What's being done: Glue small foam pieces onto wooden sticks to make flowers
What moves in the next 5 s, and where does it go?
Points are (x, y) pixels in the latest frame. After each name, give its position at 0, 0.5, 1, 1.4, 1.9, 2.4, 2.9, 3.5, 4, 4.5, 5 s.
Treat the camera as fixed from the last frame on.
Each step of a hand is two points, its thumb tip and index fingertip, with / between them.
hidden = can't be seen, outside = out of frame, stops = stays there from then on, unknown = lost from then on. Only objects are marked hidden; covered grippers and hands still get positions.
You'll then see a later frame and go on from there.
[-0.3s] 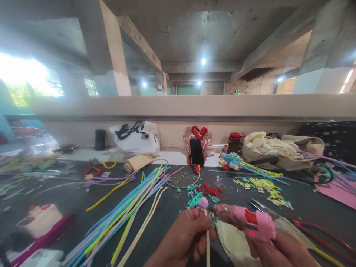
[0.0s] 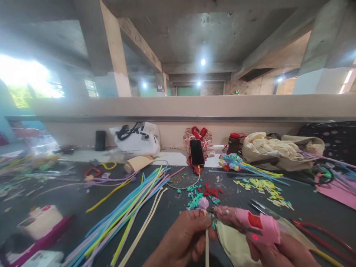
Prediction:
pink hot glue gun: hidden hidden (241, 253) (247, 265) stops
cream stick with purple flower head: (206, 223) (207, 223) (207, 224) (212, 229) (213, 229) (212, 240) (212, 246) (212, 247) (212, 245) (207, 231) (210, 234)
small teal foam piece: (213, 217) (215, 221) (218, 227) (220, 232) (221, 232) (223, 216) hidden hidden hidden (218, 212) (216, 218)
left hand: (212, 215)/(215, 239) (215, 218)/(215, 240) (214, 220)/(214, 244) (220, 227)/(221, 256) (220, 227)/(222, 258) (221, 237)/(225, 253) (223, 243)/(226, 258) (225, 245)/(228, 260) (223, 244)/(225, 257) (214, 224)/(219, 236) (219, 227)/(222, 242)

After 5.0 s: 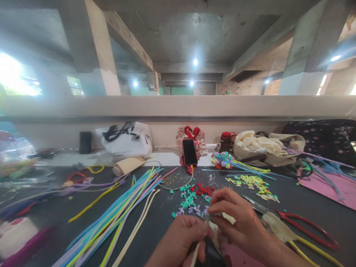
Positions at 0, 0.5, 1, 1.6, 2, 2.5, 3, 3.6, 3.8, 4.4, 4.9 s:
cream stick with purple flower head: (202, 234) (203, 235) (193, 217) (178, 214) (175, 213) (181, 215) (183, 217) (180, 214) (178, 211) (171, 211) (173, 212)
small teal foam piece: hidden hidden hidden (204, 217) (204, 215) (202, 200) (197, 207) (210, 167) (208, 167) (190, 179) (184, 199)
left hand: (211, 225)/(214, 240) (213, 228)/(214, 244) (199, 211)/(203, 219) (183, 198)/(187, 204) (183, 196)/(187, 204) (190, 202)/(191, 210) (195, 204)/(193, 214) (190, 201)/(185, 214) (188, 199)/(184, 213) (182, 197)/(179, 210) (184, 196)/(181, 214)
right hand: (214, 218)/(209, 216) (213, 218)/(208, 219) (221, 202)/(214, 203) (221, 205)/(222, 212) (212, 211)/(208, 214) (206, 200)/(205, 203) (200, 208)/(203, 212) (217, 171)/(211, 168) (216, 169)/(212, 167) (198, 191)/(196, 180) (192, 201)/(190, 204)

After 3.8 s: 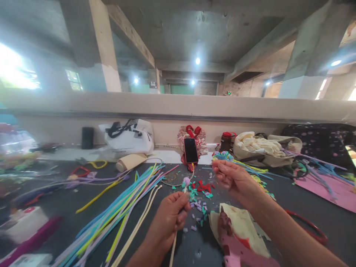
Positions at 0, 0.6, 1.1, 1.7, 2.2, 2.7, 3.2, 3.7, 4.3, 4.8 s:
cream stick with purple flower head: (182, 204) (176, 203) (178, 205) (178, 203) (179, 205) (179, 203) (174, 199) (181, 204) (184, 207) (184, 205)
small teal foam piece: (213, 163) (195, 174) (188, 193) hidden hidden hidden hidden hidden hidden hidden
left hand: (191, 193)/(187, 206) (186, 191)/(183, 203) (188, 191)/(185, 206) (188, 192)/(184, 206) (189, 193)/(186, 208) (188, 192)/(184, 206) (184, 190)/(180, 203) (190, 193)/(186, 208) (195, 196)/(190, 211) (194, 196)/(190, 211)
right hand: (219, 166)/(215, 164) (201, 186)/(199, 176) (194, 196)/(193, 198) (225, 172)/(225, 176) (223, 176)/(220, 180) (224, 169)/(224, 175) (234, 161)/(232, 164) (221, 180)/(215, 182) (215, 189)/(214, 194) (232, 173)/(228, 175)

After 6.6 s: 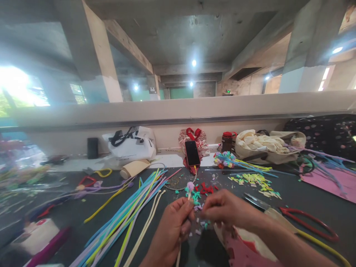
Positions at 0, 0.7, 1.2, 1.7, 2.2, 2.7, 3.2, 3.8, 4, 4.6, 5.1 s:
cream stick with purple flower head: (186, 209) (182, 207) (182, 208) (188, 211) (193, 213) (191, 212) (190, 213) (189, 213) (188, 211) (189, 212) (191, 215)
left hand: (194, 198)/(192, 214) (191, 196)/(189, 210) (191, 197)/(189, 210) (196, 199)/(193, 215) (201, 202)/(200, 218) (199, 200)/(199, 215) (200, 202)/(200, 215) (198, 200)/(198, 216) (197, 199)/(196, 216) (199, 200)/(199, 214) (200, 201)/(201, 216)
right hand: (206, 215)/(204, 220) (238, 170)/(234, 166) (239, 163)/(231, 164) (220, 185)/(220, 190) (205, 210)/(204, 212) (205, 209)/(205, 212) (204, 211)/(205, 215) (201, 206)/(203, 215) (204, 196)/(205, 207) (203, 205)/(205, 210) (204, 207)/(202, 211)

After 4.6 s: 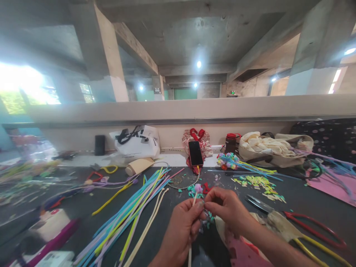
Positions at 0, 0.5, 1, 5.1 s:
pink hot glue gun: (244, 253) (244, 253) (248, 253) (239, 245)
cream stick with purple flower head: (193, 211) (194, 213) (210, 223) (200, 210)
small teal foam piece: (204, 206) (204, 206) hidden (215, 215)
left hand: (203, 199)/(203, 213) (204, 200)/(204, 215) (221, 212)/(222, 222) (213, 206)/(210, 214)
right hand: (206, 204)/(208, 209) (207, 206)/(205, 210) outside/(252, 254) (241, 233)/(239, 237)

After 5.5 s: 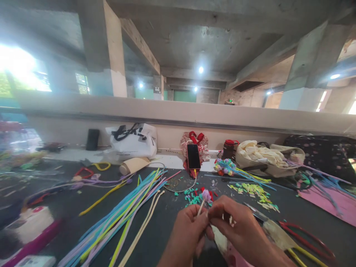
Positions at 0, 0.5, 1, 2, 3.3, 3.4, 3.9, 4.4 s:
cream stick with purple flower head: (199, 214) (197, 212) (200, 214) (207, 225) (208, 231) (208, 231) (207, 228) (201, 216)
small teal foam piece: (209, 217) (209, 217) (212, 212) (217, 206) hidden hidden (212, 219) (206, 200)
left hand: (211, 209)/(209, 219) (207, 205)/(207, 216) (212, 210)/(209, 217) (206, 220)/(211, 240) (208, 229)/(208, 252) (209, 229)/(208, 253) (207, 227)/(208, 249) (206, 209)/(211, 220)
right hand: (213, 218)/(211, 221) (225, 209)/(218, 209) (212, 212)/(214, 216) (224, 209)/(224, 216) (219, 216)/(220, 228) (219, 216)/(220, 229) (220, 217)/(219, 229) (232, 202)/(226, 203)

